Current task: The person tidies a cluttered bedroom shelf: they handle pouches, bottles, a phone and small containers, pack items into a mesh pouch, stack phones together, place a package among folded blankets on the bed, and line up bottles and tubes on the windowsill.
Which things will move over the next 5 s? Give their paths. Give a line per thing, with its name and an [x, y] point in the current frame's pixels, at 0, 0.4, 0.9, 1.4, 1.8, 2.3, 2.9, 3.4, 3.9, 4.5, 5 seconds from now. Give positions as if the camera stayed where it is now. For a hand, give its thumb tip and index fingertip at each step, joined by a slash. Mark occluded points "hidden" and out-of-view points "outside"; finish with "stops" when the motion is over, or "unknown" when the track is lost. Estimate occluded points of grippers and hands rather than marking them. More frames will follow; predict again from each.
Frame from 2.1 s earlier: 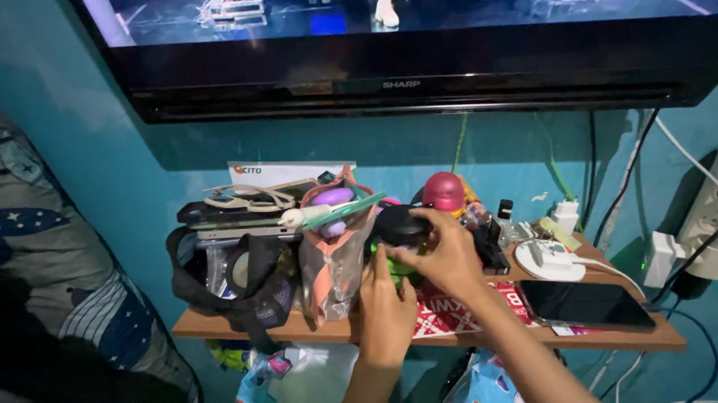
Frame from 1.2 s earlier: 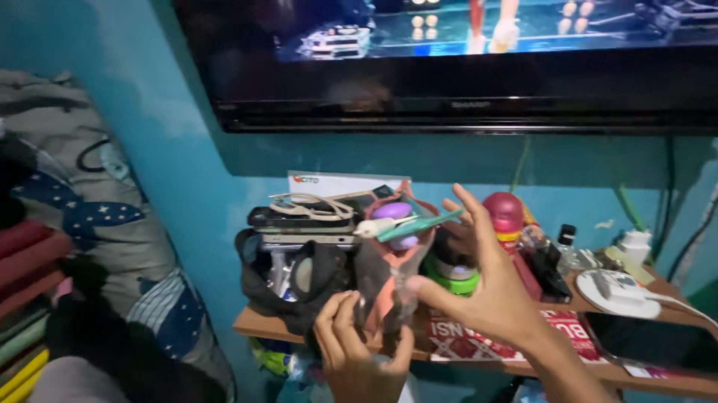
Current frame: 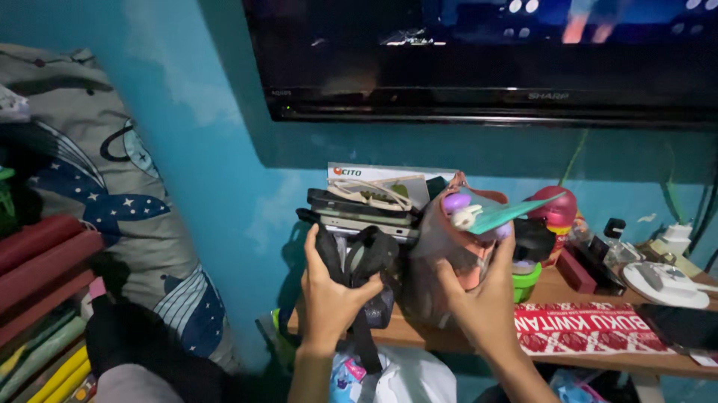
round black jar: [532, 238] [532, 238] [532, 238] [532, 238] [532, 238] [532, 238] [506, 250] [493, 256] [500, 259] stops
white card with green dinosaur: [387, 187] [387, 187] [387, 187] [378, 184] [367, 158] [546, 149] [522, 160] [517, 162] [498, 179] [500, 184] [497, 196]
left hand: [377, 273]/[315, 222] [384, 281]/[296, 227] [384, 279]/[288, 220] [372, 280]/[291, 220] [379, 249]/[330, 196] [661, 260]/[615, 244] [559, 232]/[491, 203] [554, 245]/[482, 222] [551, 235]/[492, 224] [549, 235]/[489, 224] [546, 237]/[489, 222]
right hand: [438, 260]/[494, 210] [416, 296]/[498, 242] [425, 141]/[420, 120] [414, 187]/[421, 168] [407, 153]/[417, 153] [608, 150]/[603, 141] [574, 160]/[569, 149] [561, 160]/[556, 149] [543, 168]/[528, 150] [531, 170]/[526, 156] [528, 184]/[523, 181]

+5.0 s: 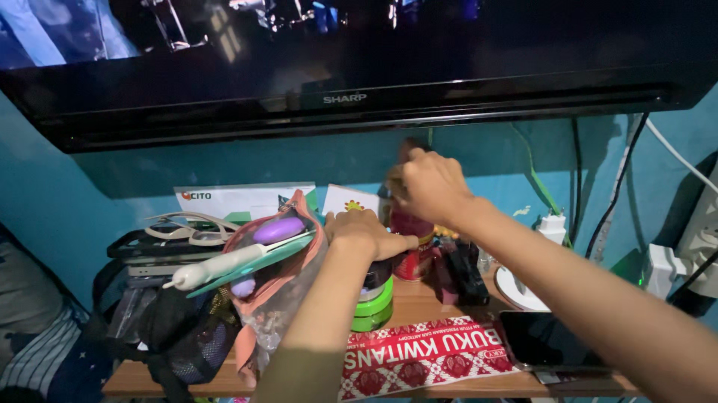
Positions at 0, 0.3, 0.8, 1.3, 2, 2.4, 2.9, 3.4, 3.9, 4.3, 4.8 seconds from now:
round black jar: [378, 271] [377, 272] [377, 266] [382, 261] [392, 253] [348, 266] stops
green jar with small lavender jar on top: [372, 305] [372, 305] [372, 305] [369, 298] [364, 290] [359, 307] [359, 304] [357, 305] [348, 306] stops
left hand: [417, 247]/[368, 231] [417, 246]/[374, 229] [397, 222]/[379, 216] [394, 231]/[386, 194] [377, 298]/[334, 261] [369, 302]/[324, 266] [370, 320]/[334, 288] [368, 327]/[334, 293] [291, 381]/[294, 343] outside/[226, 400] outside/[154, 402]
right hand: [396, 187]/[394, 184] [369, 206]/[347, 196] [403, 207]/[381, 184] [381, 281]/[387, 239] [403, 272]/[410, 244] [347, 292]/[371, 247] [379, 311]/[390, 281] [377, 311]/[393, 280] [378, 284]/[391, 261] [315, 349]/[319, 329] [274, 348]/[279, 335]

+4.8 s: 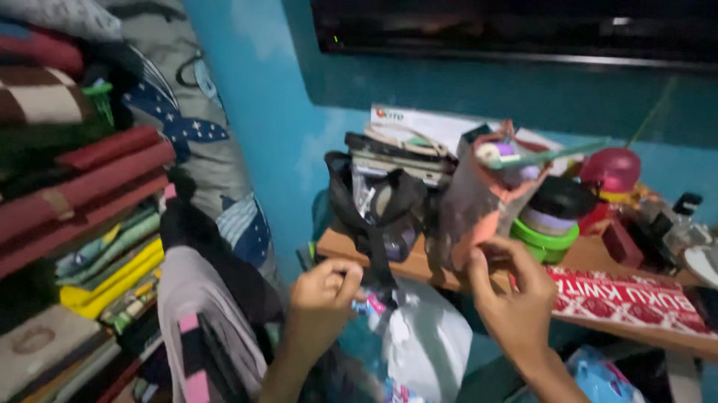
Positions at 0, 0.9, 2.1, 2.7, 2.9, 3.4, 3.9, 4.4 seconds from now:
clear pouch with pink zipper: [485, 207] [485, 207] [475, 191] [467, 197] [485, 189] [484, 198] [486, 197] [480, 190]
black mesh bag: [379, 207] [382, 210] [364, 209] stops
small teal box: [476, 137] [476, 137] [476, 137] [476, 137] [470, 146] [513, 146] [483, 135] [493, 143]
left hand: [359, 271]/[358, 273] [372, 201]/[326, 184] [485, 236]/[467, 154] [429, 199]/[404, 128] [519, 236]/[467, 134] [483, 205]/[453, 169] [474, 204]/[439, 170] [478, 197]/[453, 185]
right hand: [479, 254]/[484, 245] [401, 226]/[419, 211] [509, 197]/[558, 140] [563, 121]/[551, 125] [483, 133]/[495, 142] [537, 125]/[537, 121] [511, 127]/[520, 114] [507, 171]/[504, 154]

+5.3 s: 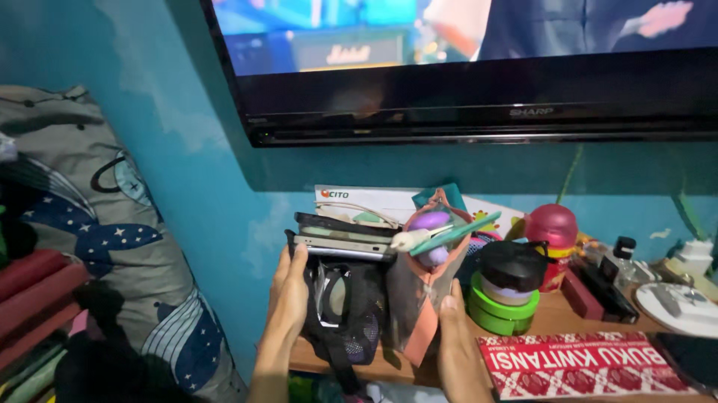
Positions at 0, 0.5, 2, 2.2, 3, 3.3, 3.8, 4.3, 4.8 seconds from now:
red receipt book: [578, 365] [578, 365] [588, 363] [604, 346] [618, 360] [608, 354] [636, 358] [650, 358] outside
black smartphone: [690, 360] [690, 360] [690, 360] [690, 360] [690, 360] [690, 360] outside [710, 365] outside
left hand: [298, 248]/[304, 238] [289, 256]/[299, 247] [509, 392]/[521, 365] [564, 376]/[579, 348] outside outside [502, 371]/[508, 361] [485, 348]/[483, 343] [580, 330]/[576, 326]
right hand: [452, 301]/[455, 283] [472, 337]/[492, 301] outside/[623, 371] [641, 385]/[630, 366] [606, 329]/[598, 311] [606, 327]/[600, 306] outside outside/[703, 322] outside

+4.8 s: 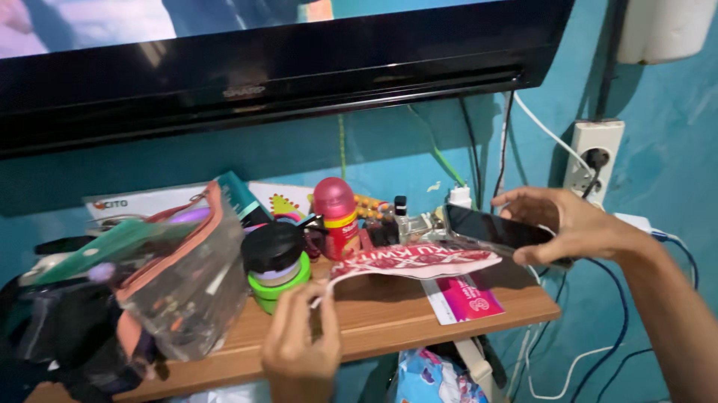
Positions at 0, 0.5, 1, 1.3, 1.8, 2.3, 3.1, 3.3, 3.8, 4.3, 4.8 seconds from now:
round black jar: [273, 246] [273, 246] [273, 246] [273, 246] [273, 246] [279, 245] [264, 292] [260, 304] [237, 333] [238, 332] [242, 327]
green jar with small lavender jar on top: [279, 287] [279, 287] [279, 287] [279, 287] [279, 287] [287, 282] [277, 340] [278, 351] [257, 383] [257, 381] [258, 376]
red receipt book: [409, 263] [433, 305] [423, 308] [393, 324] stops
black smartphone: [503, 234] [449, 279] [431, 293] [431, 295] [422, 299] stops
left hand: [325, 295]/[319, 292] [365, 326]/[367, 319] [368, 331]/[363, 322] [330, 329]/[310, 316] [234, 357]/[212, 348] [274, 327]/[250, 297] [297, 339]/[218, 290] [294, 344]/[216, 301] [282, 375]/[189, 335] [282, 379]/[187, 333] [282, 370]/[193, 327]
right hand: [516, 260]/[496, 208] [472, 307]/[440, 251] [446, 322]/[426, 270] [426, 311]/[413, 249] [278, 276]/[306, 211] [259, 297]/[303, 216] [292, 318]/[291, 241] [325, 216]/[325, 197] [305, 236]/[299, 229] [307, 223]/[299, 213] [292, 240]/[288, 225]

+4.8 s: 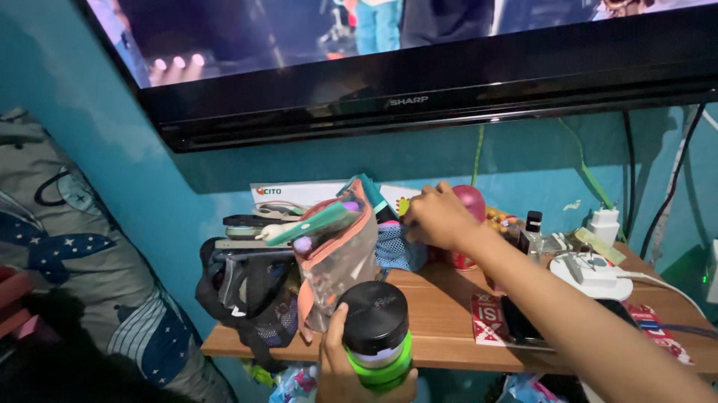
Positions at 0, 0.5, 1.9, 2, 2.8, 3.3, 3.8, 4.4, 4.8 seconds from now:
round black jar: [374, 316] [371, 315] [408, 250] [408, 245] [413, 239] [410, 242] [412, 244] [408, 244] [411, 238]
green jar with small lavender jar on top: [379, 365] [378, 363] [415, 289] [416, 285] stops
left hand: [407, 365]/[336, 307] [406, 349]/[335, 307] [440, 304]/[382, 237] [440, 302]/[384, 234] [434, 285]/[391, 230] [435, 282]/[397, 240] [439, 275]/[392, 237] [417, 272]/[375, 239] [416, 271]/[374, 244]
right hand: [412, 243]/[409, 228] [395, 270]/[387, 257] [548, 260]/[560, 249] [551, 264]/[558, 249] [547, 267]/[551, 259] [505, 232]/[510, 223] [473, 211]/[493, 177] [422, 258]/[436, 212] [407, 262]/[420, 210]

